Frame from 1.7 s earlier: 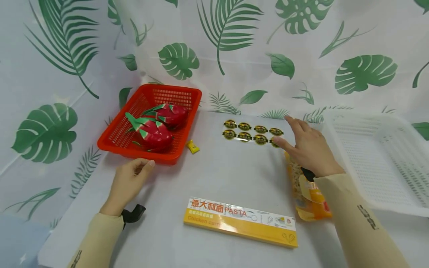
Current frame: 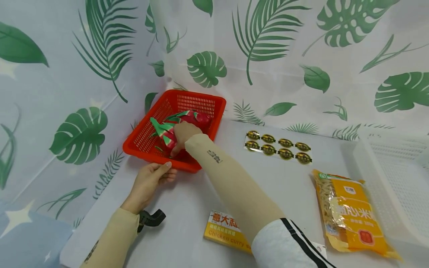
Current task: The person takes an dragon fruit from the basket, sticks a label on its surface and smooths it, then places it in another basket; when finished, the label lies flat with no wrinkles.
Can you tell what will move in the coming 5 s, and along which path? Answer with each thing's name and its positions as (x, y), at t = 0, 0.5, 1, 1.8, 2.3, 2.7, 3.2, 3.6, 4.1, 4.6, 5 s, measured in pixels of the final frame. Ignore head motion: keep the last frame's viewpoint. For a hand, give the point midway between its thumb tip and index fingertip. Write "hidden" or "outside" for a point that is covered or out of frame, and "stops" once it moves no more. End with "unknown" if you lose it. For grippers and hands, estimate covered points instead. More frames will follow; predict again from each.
red dragon fruit with green tips: (171, 137) (171, 138) (169, 138) (199, 136) (245, 156) (265, 174) (280, 185) (283, 188) (280, 182) (281, 187) (281, 186)
left hand: (180, 166) (180, 165) (180, 165) (181, 165) (186, 167) (189, 168) (189, 168) (191, 169) (226, 178) (240, 171) (257, 151)
right hand: (182, 147) (182, 146) (179, 145) (210, 142) (251, 160) (271, 177) (286, 189) (289, 188) (288, 182) (288, 187) (286, 183)

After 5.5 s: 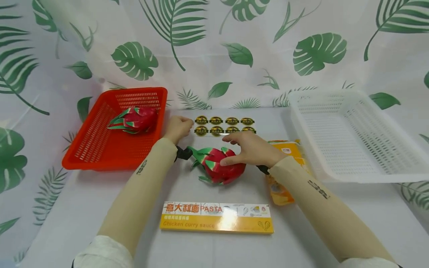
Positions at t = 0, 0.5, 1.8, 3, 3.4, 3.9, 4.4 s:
gold and black oval label: (201, 120) (201, 120) (204, 124) (216, 121) (222, 127) (233, 145) (233, 164)
right hand: (229, 151) (228, 133) (216, 122) (225, 117) (234, 123) (244, 141) (245, 157)

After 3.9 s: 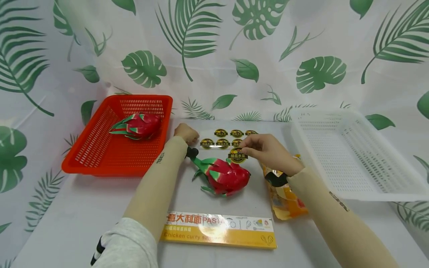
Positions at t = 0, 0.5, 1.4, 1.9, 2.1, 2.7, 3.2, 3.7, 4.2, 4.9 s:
gold and black oval label: (237, 155) (237, 174) (236, 178) stops
left hand: (205, 137) (208, 128) (234, 176) (234, 178) (234, 177) (236, 179) (237, 179) (235, 174) (236, 179) (232, 176)
right hand: (248, 151) (248, 168) (246, 172) (247, 175) (248, 175) (248, 176) (248, 174) (246, 169) (246, 173) (257, 171)

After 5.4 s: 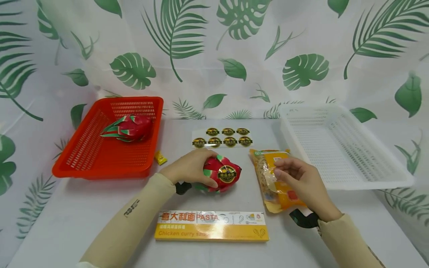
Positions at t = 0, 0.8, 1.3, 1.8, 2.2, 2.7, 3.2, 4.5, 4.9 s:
red dragon fruit with green tips: (220, 173) (220, 173) (221, 173) (230, 165) (253, 151) (287, 141) (288, 134) (337, 127) (346, 134)
gold and black oval label: (227, 173) (228, 174) (229, 173) (239, 166) (262, 148) (300, 138) (301, 129) (354, 124) (361, 132)
left hand: (225, 170) (226, 173) (226, 174) (236, 167) (257, 151) (289, 143) (290, 134) (343, 131) (352, 139)
right hand: (281, 169) (338, 188) (361, 187) (368, 182) stops

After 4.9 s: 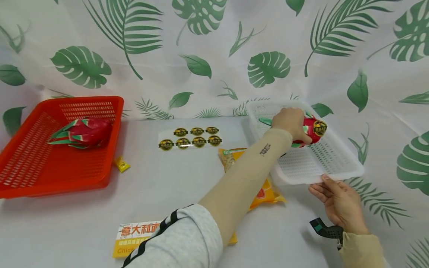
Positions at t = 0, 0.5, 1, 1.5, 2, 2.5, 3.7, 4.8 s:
red dragon fruit with green tips: (307, 130) (299, 145) (298, 142) (298, 142) (293, 146) stops
gold and black oval label: (320, 128) (311, 145) (310, 141) (309, 140) (310, 144) stops
left hand: (313, 134) (307, 147) (304, 143) (304, 142) (304, 133) (282, 127) (115, 181) (77, 181)
right hand: (326, 175) (326, 177) (327, 177) (326, 176) (327, 175) (325, 174) (256, 171) (161, 138)

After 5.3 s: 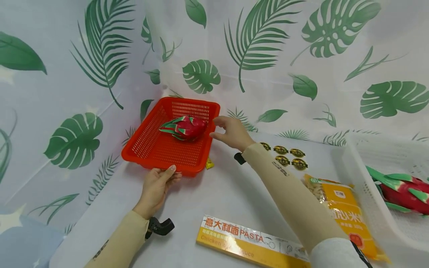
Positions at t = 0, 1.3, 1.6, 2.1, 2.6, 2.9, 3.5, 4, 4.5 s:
red dragon fruit with green tips: (190, 127) (187, 125) (188, 125) (187, 127) (187, 128) (184, 124) (195, 119) (216, 126) (242, 146)
right hand: (218, 128) (199, 126) (197, 126) (198, 129) (197, 128) (195, 126) (206, 121) (228, 128) (252, 148)

